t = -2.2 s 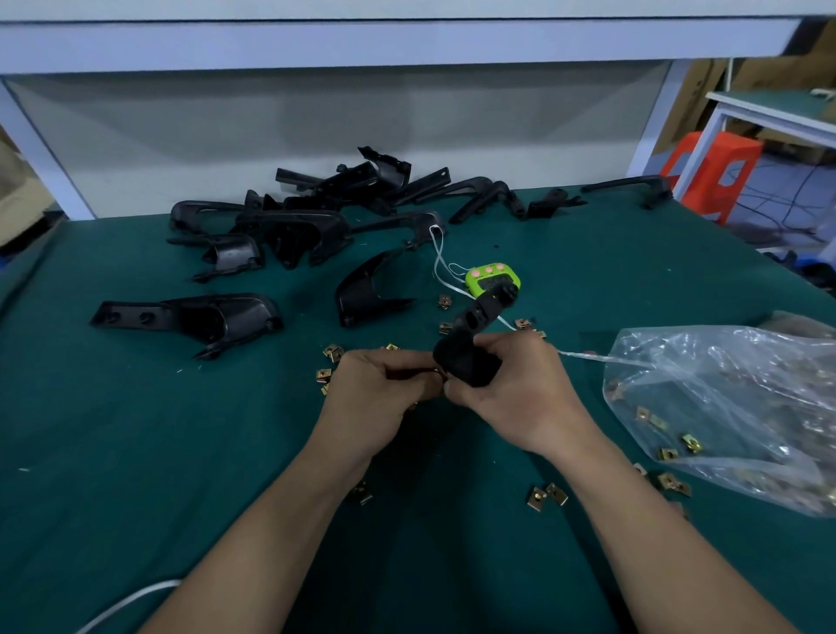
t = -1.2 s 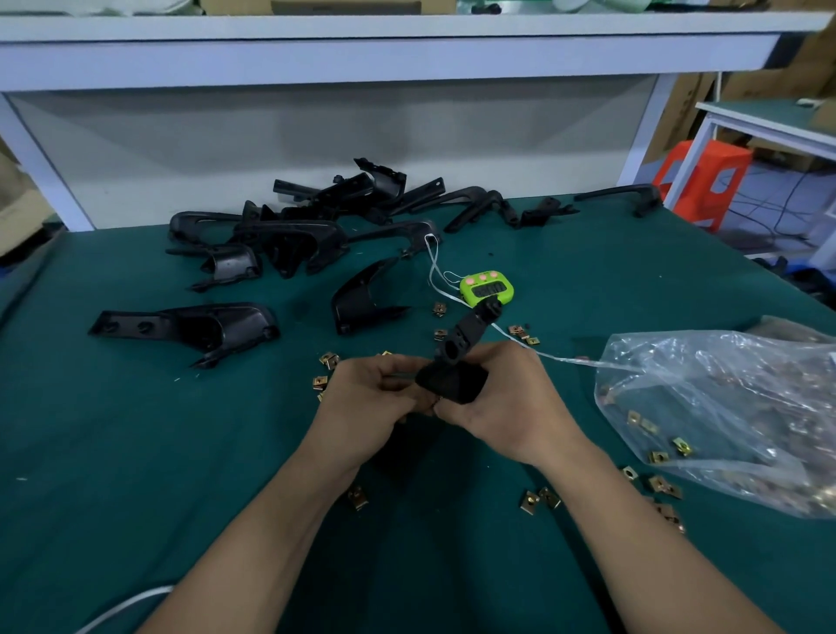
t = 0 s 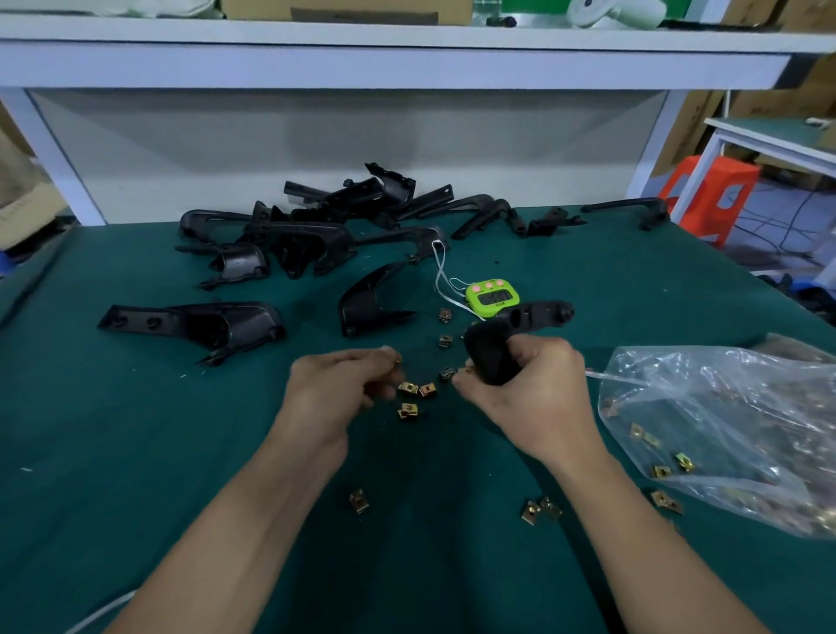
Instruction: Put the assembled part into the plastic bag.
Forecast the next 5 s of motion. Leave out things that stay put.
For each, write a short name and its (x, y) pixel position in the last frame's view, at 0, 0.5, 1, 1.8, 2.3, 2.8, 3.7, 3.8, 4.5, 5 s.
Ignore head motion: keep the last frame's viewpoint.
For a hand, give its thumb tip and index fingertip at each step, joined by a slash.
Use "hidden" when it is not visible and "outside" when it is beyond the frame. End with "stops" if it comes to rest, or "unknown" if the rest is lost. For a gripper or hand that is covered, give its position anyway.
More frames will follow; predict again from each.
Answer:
black plastic bracket: (499, 340) (474, 377) (463, 396) (457, 409) (450, 405) (493, 372) (489, 373) (488, 359) (464, 382) (468, 383)
brass metal clip: (397, 361) (424, 354) (437, 373) (435, 388) (469, 359) (496, 336) (494, 339) (504, 321) (461, 354) (465, 354)
brass metal clip: hidden hidden hidden hidden hidden (444, 418) (442, 416) (437, 391) (419, 356) (433, 384)
left hand: (391, 353)/(395, 363) (417, 361)/(428, 357) (427, 375)/(438, 373) (428, 388)/(433, 391) (434, 380)/(441, 381) (430, 384)/(453, 377) (438, 391)/(444, 408) (424, 371)/(429, 395) (415, 363)/(434, 351) (430, 371)/(432, 389)
right hand: (458, 376)/(489, 383) (503, 406)/(460, 369) (505, 425)/(455, 398) (499, 406)/(483, 415) (498, 414)/(483, 422) (525, 399)/(488, 372) (520, 401)/(482, 382) (519, 396)/(491, 380) (501, 407)/(446, 383) (506, 411)/(455, 387)

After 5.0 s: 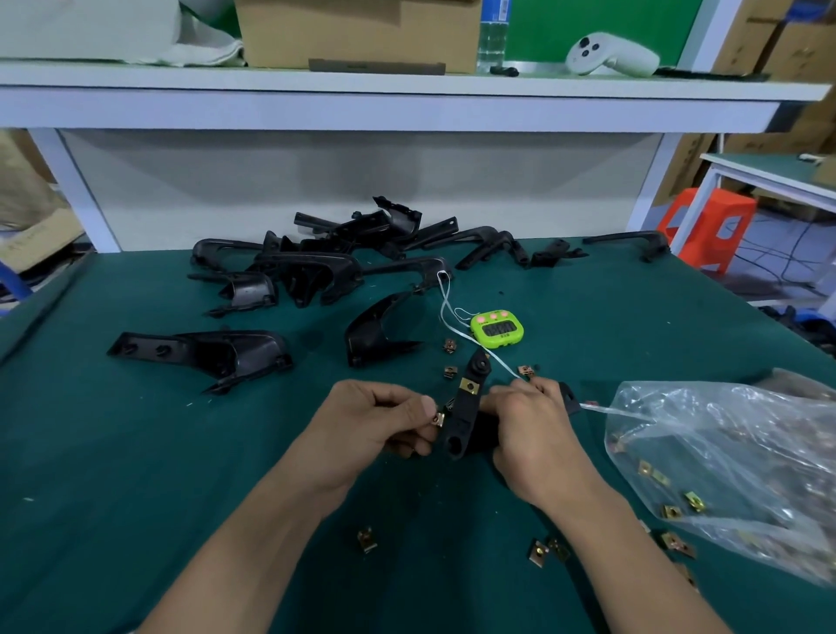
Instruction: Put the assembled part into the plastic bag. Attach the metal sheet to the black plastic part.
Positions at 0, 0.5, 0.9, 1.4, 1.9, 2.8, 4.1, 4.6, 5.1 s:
black plastic bracket: (473, 416) (468, 418) (463, 429) (464, 436) (472, 428) (465, 406) outside hidden hidden
brass metal clip: (470, 386) (463, 392) (457, 405) (459, 414) (465, 398) (470, 379) hidden hidden hidden
brass metal clip: (439, 418) (436, 427) (433, 424) (436, 455) (441, 437) (447, 410) hidden hidden hidden
left hand: (436, 405)/(438, 423) (438, 408)/(438, 431) (436, 430)/(432, 444) (438, 443)/(431, 462) (453, 423)/(453, 439) (464, 419)/(448, 435) outside (562, 384)/(590, 391) (396, 422)/(403, 390)
right hand: (511, 445)/(460, 420) (510, 436)/(462, 412) (510, 448)/(475, 433) (509, 444)/(474, 436) (501, 444)/(479, 437) (507, 440)/(480, 417) outside (653, 433)/(628, 415) (497, 393)/(490, 360)

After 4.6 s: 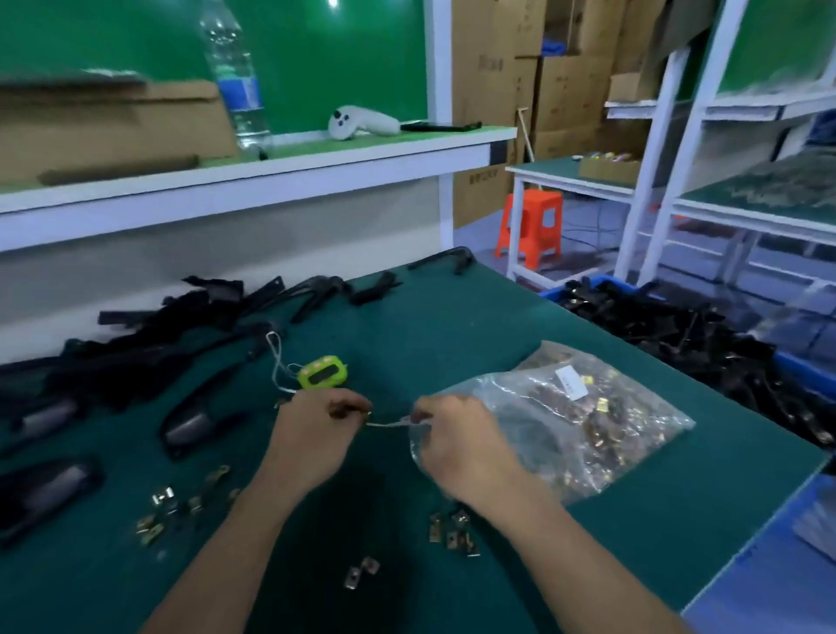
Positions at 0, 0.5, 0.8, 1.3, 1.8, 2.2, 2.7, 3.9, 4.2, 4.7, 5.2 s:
black plastic bracket: (196, 418) (196, 418) (196, 418) (186, 399) (246, 382) (294, 426) (310, 443) (246, 470) (239, 476) (231, 480) (296, 458)
left hand: (360, 415)/(375, 416) (215, 507)/(220, 471) (211, 503)/(222, 455) (174, 498)/(208, 479) (179, 495)/(194, 477) (230, 494)/(232, 490) (204, 500)/(219, 469) (180, 462)/(197, 479) (177, 461)/(204, 482) (167, 464)/(194, 482) (176, 476)/(183, 457)
right hand: (430, 433)/(414, 423) (317, 440)/(307, 411) (245, 478)/(221, 483) (118, 453)/(142, 400) (243, 393)/(224, 353) (287, 435)/(273, 395) (326, 461)/(272, 435) (232, 525)/(240, 481) (230, 530)/(231, 489) (231, 536)/(221, 491) (299, 495)/(289, 459)

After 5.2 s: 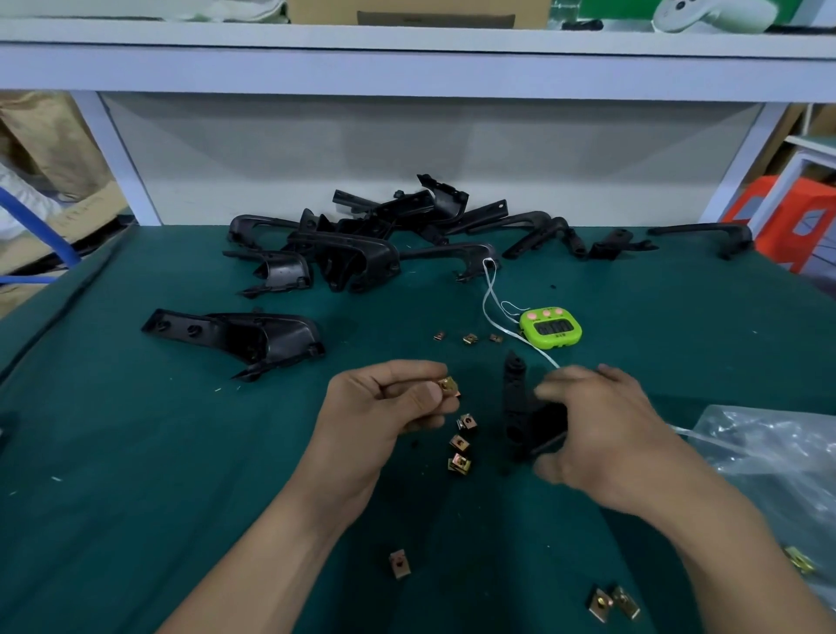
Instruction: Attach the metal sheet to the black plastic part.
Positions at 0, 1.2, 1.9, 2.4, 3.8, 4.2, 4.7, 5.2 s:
black plastic bracket: (533, 416) (519, 414) (515, 415) (493, 420) (509, 406) (498, 413) stops
pair of brass metal clips: (448, 387) (470, 403) (451, 391) stops
left hand: (441, 388)/(445, 369) (465, 406)/(467, 402) (442, 387)/(450, 394) (409, 351)/(421, 368) (400, 415)/(411, 401) (381, 411)/(403, 399) (331, 399)/(379, 389) (370, 389)/(390, 381)
right hand: (529, 459)/(525, 414) (462, 422)/(478, 424) (481, 468)/(504, 408) (479, 472)/(489, 424) (491, 457)/(495, 411) (483, 465)/(500, 427) stops

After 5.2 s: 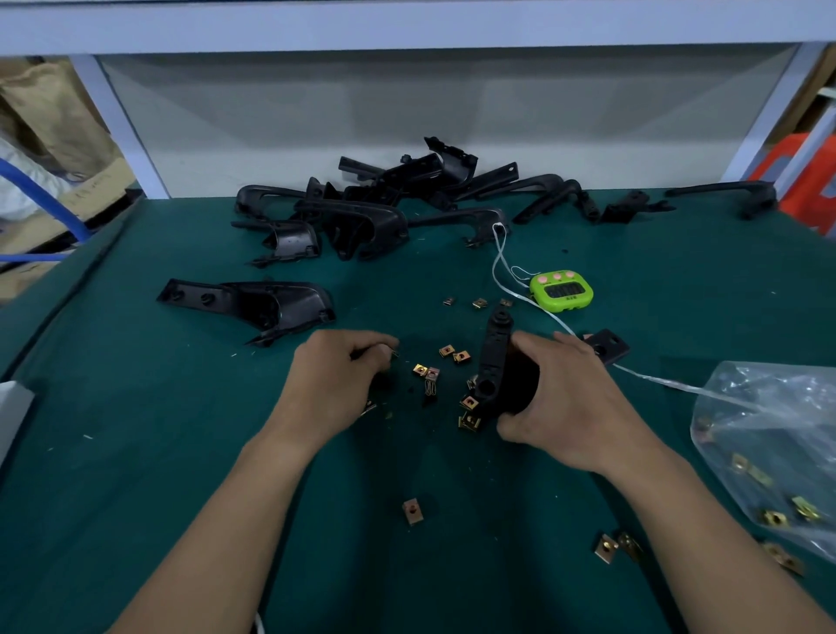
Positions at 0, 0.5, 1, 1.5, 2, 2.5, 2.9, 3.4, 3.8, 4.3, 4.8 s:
black plastic bracket: (509, 370) (509, 367) (511, 366) (505, 367) (537, 343) (518, 351) (517, 341) (517, 341) (517, 341) (517, 341) (528, 337)
brass metal clip: hidden hidden (375, 365) (407, 342) hidden hidden hidden hidden hidden hidden hidden
brass metal clip: hidden hidden hidden hidden (476, 382) (476, 382) (472, 383) (464, 380) (467, 374) (462, 366) (450, 390)
left hand: (380, 351)/(400, 344) (359, 363)/(378, 344) (363, 353)/(372, 345) (395, 343)/(407, 343) (360, 336)/(374, 351) (353, 334)/(367, 367) (400, 363)/(410, 364) (469, 395)/(471, 382) (470, 385)/(478, 382) (460, 380)/(469, 362) (460, 400)/(454, 389)
right hand: (495, 423)/(513, 388) (499, 421)/(517, 390) (497, 412)/(518, 384) (495, 415)/(510, 385) (532, 380)/(543, 352) (530, 372)/(538, 343) (477, 397)/(468, 406) (475, 377)/(468, 391) (473, 375)/(469, 396) (471, 369)/(471, 376) (546, 329)/(541, 340)

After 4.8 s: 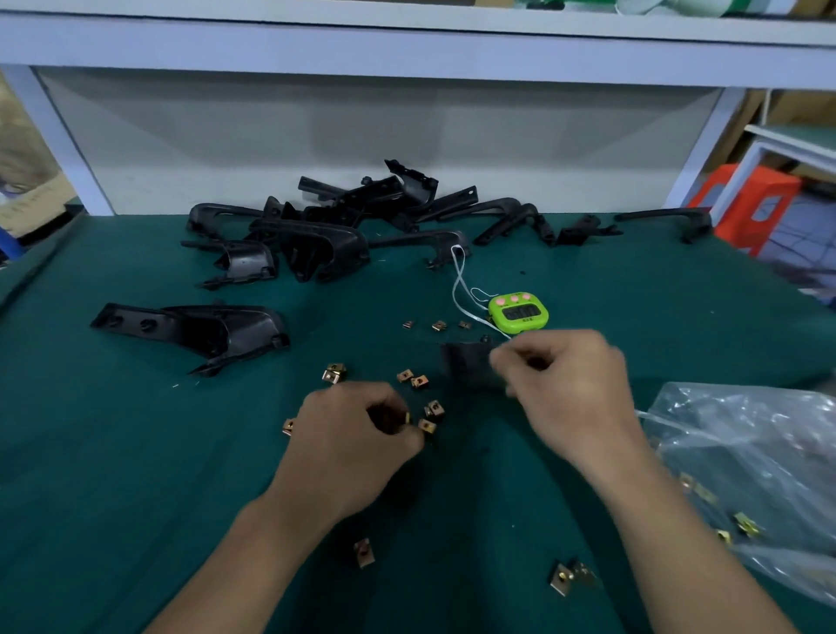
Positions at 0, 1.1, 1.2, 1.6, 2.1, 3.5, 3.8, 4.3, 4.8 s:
black plastic bracket: (483, 363) (470, 374) (471, 369) (473, 372) (457, 385) (453, 422) (447, 426) (446, 427) (477, 415)
brass metal clip: (408, 418) (423, 381) (411, 373) (406, 370) hidden (428, 407) (430, 406) (430, 405) (472, 390)
left hand: (417, 430)/(411, 418) (420, 386)/(427, 388) (402, 370)/(417, 379) (403, 379)/(411, 354) (384, 368)/(391, 372) (420, 405)/(426, 414) (418, 400)/(427, 412) (443, 406)/(448, 405) (481, 403)/(499, 374)
right hand: (502, 354)/(497, 365) (479, 368)/(479, 369) (465, 375)/(498, 375) (437, 400)/(479, 385) (432, 414)/(437, 403) (489, 435)/(463, 434) (494, 439)/(469, 439) (467, 447)/(473, 440) (476, 422)/(497, 427)

